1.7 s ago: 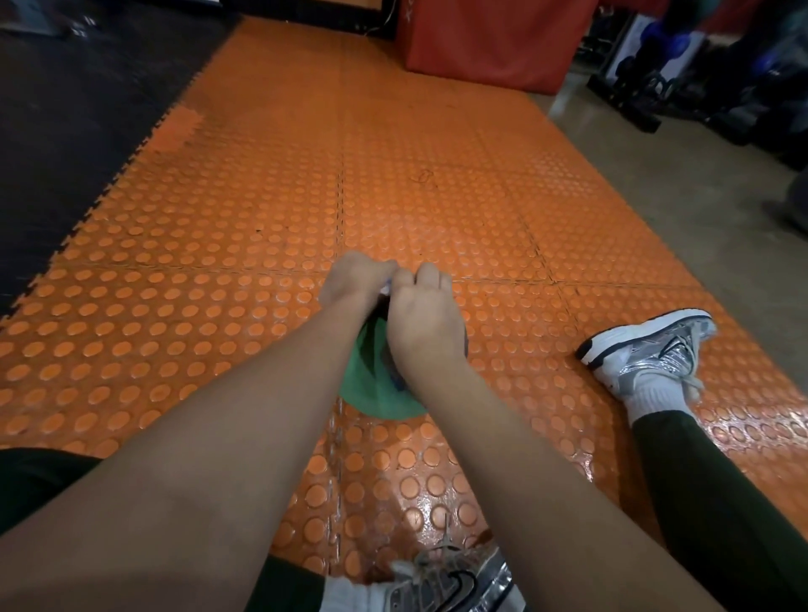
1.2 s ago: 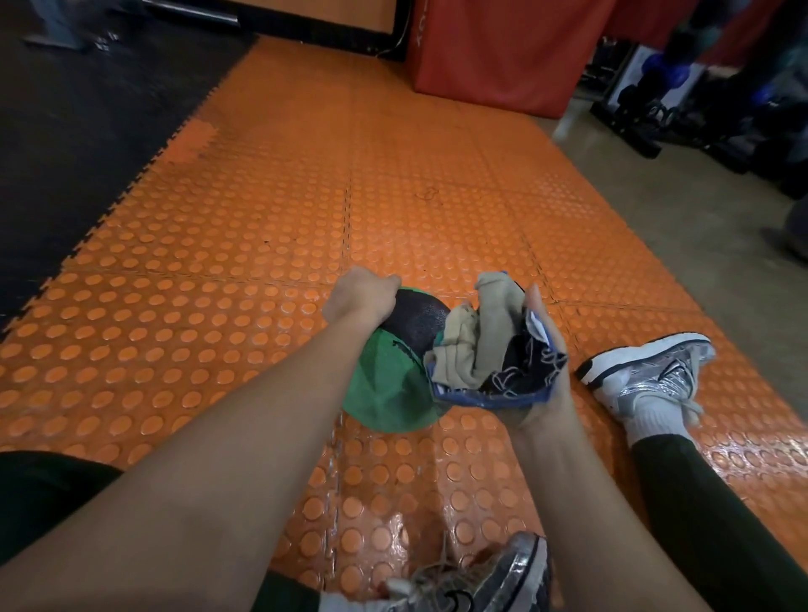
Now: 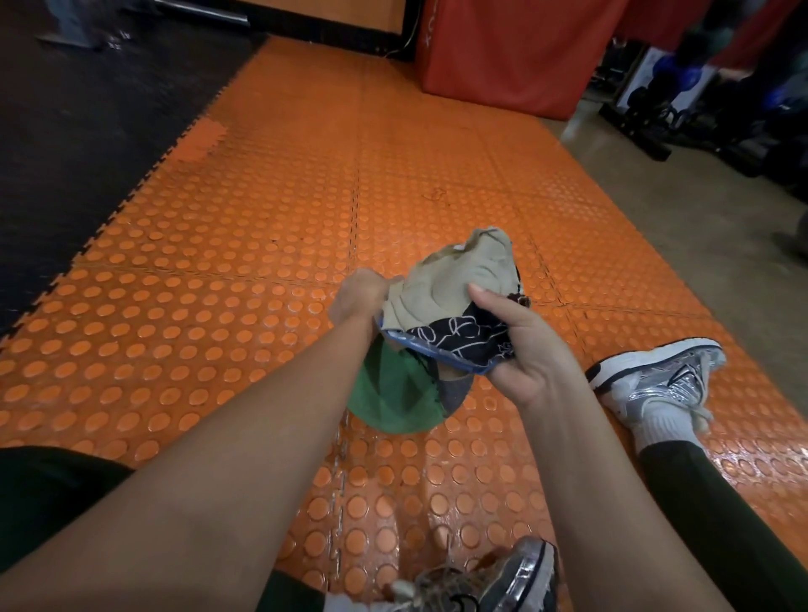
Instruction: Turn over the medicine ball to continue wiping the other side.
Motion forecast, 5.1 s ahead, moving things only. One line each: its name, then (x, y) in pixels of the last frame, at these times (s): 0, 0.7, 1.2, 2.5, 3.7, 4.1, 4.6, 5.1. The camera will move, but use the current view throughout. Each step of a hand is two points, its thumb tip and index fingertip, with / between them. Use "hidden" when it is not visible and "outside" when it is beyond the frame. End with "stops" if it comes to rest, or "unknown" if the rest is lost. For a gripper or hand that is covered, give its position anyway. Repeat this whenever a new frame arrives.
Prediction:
green and black medicine ball: (407, 371) (407, 360) (403, 360) (382, 370) (397, 362) (400, 361) (401, 363) (408, 366)
beige and navy patterned towel: (454, 305) (479, 330) (428, 343) (393, 339) (500, 290) (425, 321) (430, 314) (456, 324)
left hand: (399, 278)/(391, 303) (400, 276)/(390, 300) (396, 276)/(387, 299) (377, 277)/(380, 290) (394, 262)/(380, 283) (401, 281)/(393, 303) (401, 282)/(394, 307) (418, 285)/(407, 309)
right hand: (459, 290)/(447, 287) (443, 289)/(459, 292) (429, 262)/(439, 281) (402, 299)/(406, 302) (483, 279)/(480, 250) (435, 321)/(414, 320) (443, 306)/(421, 311) (471, 318)/(451, 321)

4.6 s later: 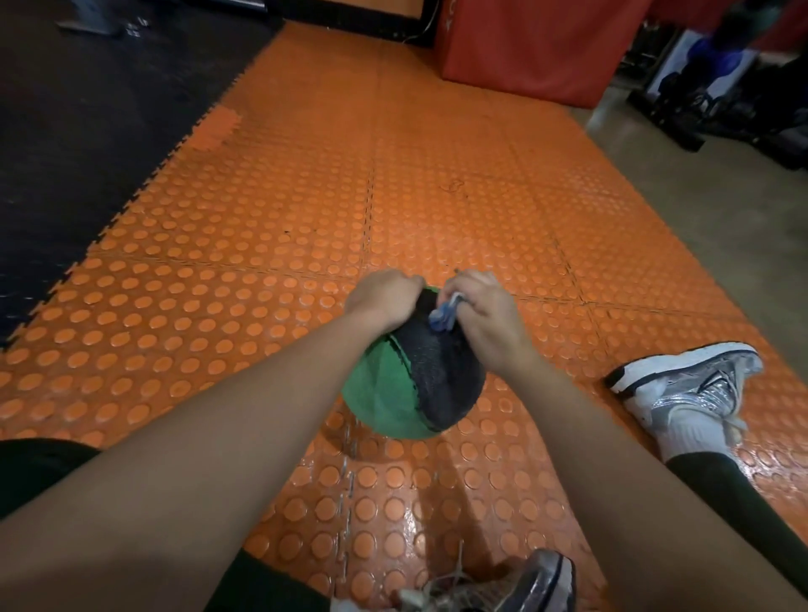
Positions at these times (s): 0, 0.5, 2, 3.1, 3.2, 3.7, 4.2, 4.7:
beige and navy patterned towel: (446, 313) (473, 324) (430, 310) (492, 340) (515, 348) (438, 330) (443, 335) (448, 344)
left hand: (416, 278)/(408, 303) (433, 281)/(421, 306) (419, 279)/(419, 305) (429, 277)/(423, 297) (450, 276)/(427, 299) (448, 275)/(419, 303) (437, 275)/(413, 298) (429, 274)/(406, 301)
right hand: (460, 305)/(436, 309) (490, 318)/(468, 320) (429, 307)/(417, 293) (480, 316)/(472, 303) (489, 323)/(489, 321) (444, 314)/(454, 320) (459, 283)/(469, 287) (458, 270)/(465, 270)

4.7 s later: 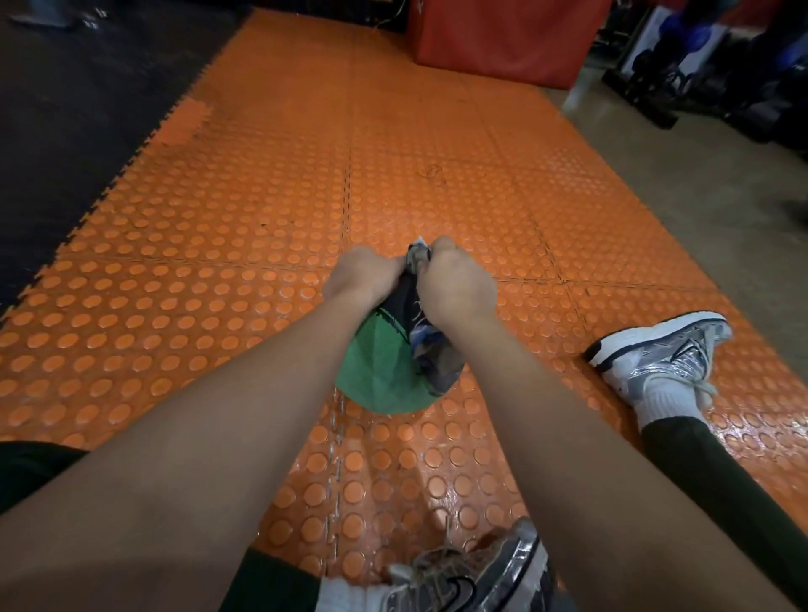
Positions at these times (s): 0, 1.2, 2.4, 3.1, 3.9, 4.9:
green and black medicine ball: (395, 346) (361, 348) (368, 347) (382, 347) (355, 349) (380, 343)
beige and navy patterned towel: (427, 326) (385, 321) (400, 317) (418, 309) (375, 328) (414, 305)
left hand: (404, 258)/(383, 286) (363, 261)/(349, 283) (371, 252)/(380, 264) (385, 252)/(386, 275) (368, 259)/(375, 280) (381, 254)/(384, 277)
right hand: (432, 252)/(439, 252) (392, 247)/(398, 248) (408, 253)/(413, 265) (425, 251)/(428, 263) (395, 257)/(403, 261) (409, 246)/(416, 266)

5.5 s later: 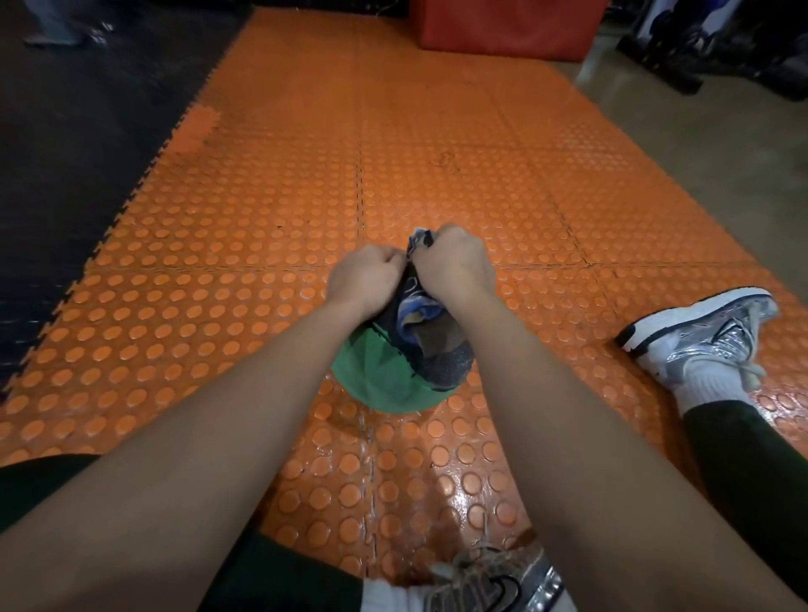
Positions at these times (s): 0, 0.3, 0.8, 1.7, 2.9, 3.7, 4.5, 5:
green and black medicine ball: (395, 343) (384, 332) (391, 336) (406, 321) (405, 342) (399, 341) (395, 339) (390, 335)
beige and navy patterned towel: (424, 309) (401, 316) (414, 300) (408, 347) (491, 317) (459, 321) (424, 341) (412, 340)
left hand: (400, 249)/(403, 273) (395, 251)/(406, 268) (401, 248)/(406, 271) (394, 244)/(398, 263) (432, 256)/(414, 255) (423, 253)/(420, 257) (411, 249)/(406, 261) (395, 248)/(391, 269)
right hand: (426, 243)/(434, 253) (405, 282)/(419, 284) (400, 259)/(404, 257) (414, 350)/(410, 341) (465, 272)/(471, 282) (438, 272)/(449, 285) (413, 302)/(424, 300) (405, 290)/(419, 291)

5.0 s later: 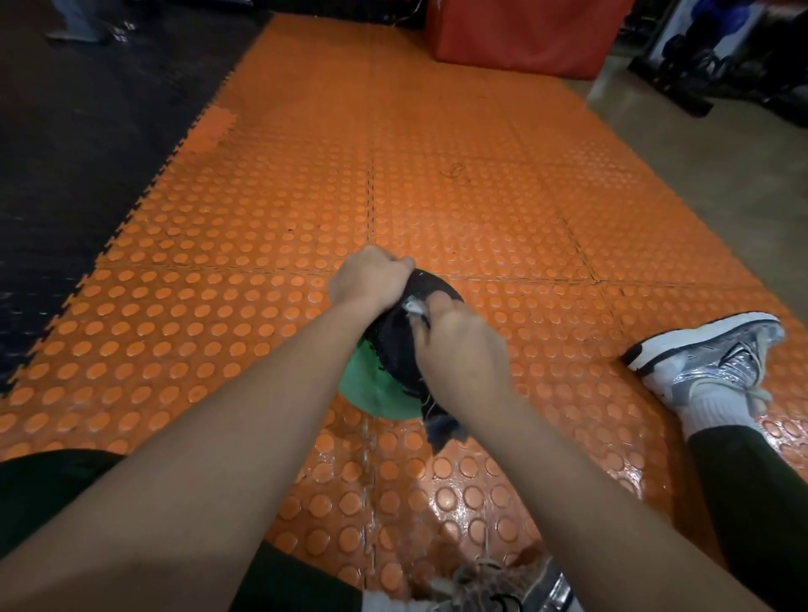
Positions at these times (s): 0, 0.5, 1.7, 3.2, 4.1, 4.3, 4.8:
green and black medicine ball: (398, 344) (397, 344) (390, 339) (384, 345) (390, 340) (394, 349) (363, 348)
beige and navy patterned towel: (422, 351) (418, 360) (418, 316) (392, 347) (445, 334) (475, 289) (393, 311)
left hand: (407, 258)/(402, 278) (413, 256)/(408, 270) (391, 252)/(389, 277) (407, 258)/(404, 270) (395, 247)/(396, 251) (425, 262)/(422, 267) (384, 266)/(387, 286)
right hand: (417, 301)/(431, 302) (414, 305)/(428, 309) (417, 279)/(430, 288) (414, 307)/(418, 302) (451, 288)/(442, 292) (485, 240)/(481, 253) (403, 298)/(400, 278)

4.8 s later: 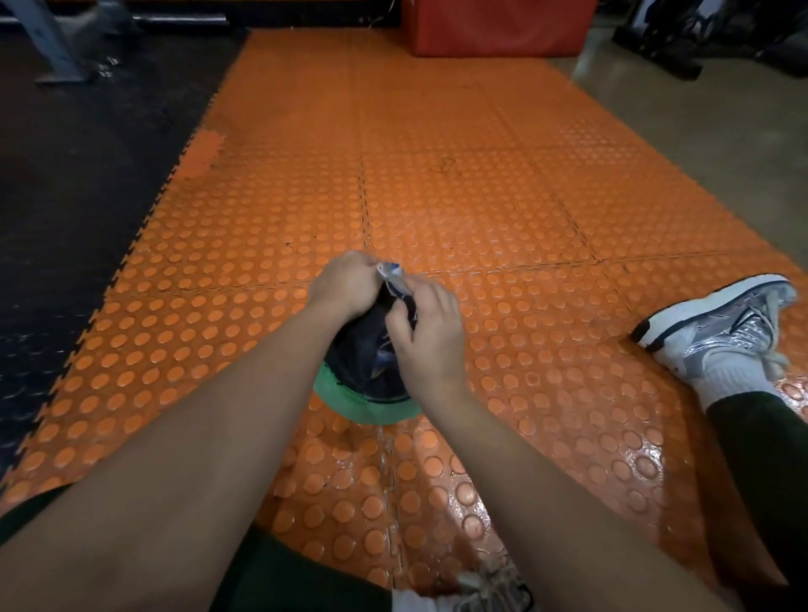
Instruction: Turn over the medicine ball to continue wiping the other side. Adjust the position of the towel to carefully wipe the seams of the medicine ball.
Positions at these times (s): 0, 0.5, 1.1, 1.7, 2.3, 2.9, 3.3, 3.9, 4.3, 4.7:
green and black medicine ball: (369, 353) (383, 351) (384, 350) (378, 349) (383, 346) (375, 359) (378, 364) (386, 337) (372, 370) (387, 341)
beige and navy patterned towel: (393, 315) (409, 302) (417, 307) (405, 290) (469, 253) (396, 284) (392, 320) (400, 365) (390, 314) (419, 276)
left hand: (381, 270)/(385, 290) (382, 262)/(389, 274) (383, 261)/(389, 269) (379, 261)/(382, 271) (378, 261)/(380, 277) (372, 266)/(370, 285) (368, 261)/(364, 272) (367, 259)/(363, 276) stops
right hand: (401, 301)/(396, 282) (390, 278)/(395, 267) (425, 289)/(421, 285) (395, 298)/(394, 286) (478, 194)/(463, 196) (350, 333)/(390, 271) (389, 357)/(377, 325) (392, 374)/(378, 355) (360, 357)/(353, 321) (405, 273)/(407, 276)

